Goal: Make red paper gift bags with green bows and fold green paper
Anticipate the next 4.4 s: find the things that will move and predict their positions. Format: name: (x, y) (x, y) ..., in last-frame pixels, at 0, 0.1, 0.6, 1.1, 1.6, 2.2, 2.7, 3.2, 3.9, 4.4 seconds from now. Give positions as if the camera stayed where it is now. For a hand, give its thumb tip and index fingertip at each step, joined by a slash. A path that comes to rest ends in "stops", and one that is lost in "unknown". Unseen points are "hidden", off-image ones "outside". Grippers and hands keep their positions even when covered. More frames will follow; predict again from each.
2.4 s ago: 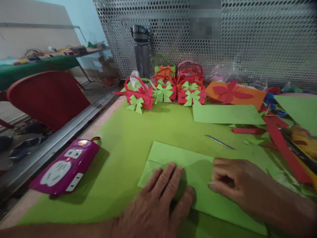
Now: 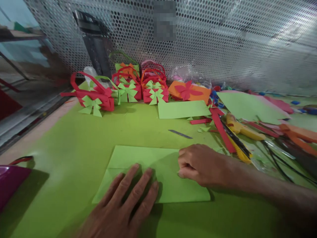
folded green paper sheet: (151, 175) (150, 174) (149, 174) (149, 174) (150, 175) (151, 175) (146, 172) (146, 168) stops
left hand: (143, 209)/(158, 186) (143, 209)/(160, 188) (146, 220)/(161, 192) outside/(162, 190) outside/(161, 191) outside/(164, 197) outside/(162, 191) outside/(161, 187) outside/(161, 185) outside/(161, 183)
right hand: (182, 170)/(195, 175) (182, 170)/(193, 174) (182, 170)/(193, 174) (194, 169)/(205, 172) (168, 226)/(169, 186) outside/(181, 195) (200, 202)/(194, 187) (163, 201)/(161, 199) (162, 222)/(159, 188) (172, 192)/(171, 185)

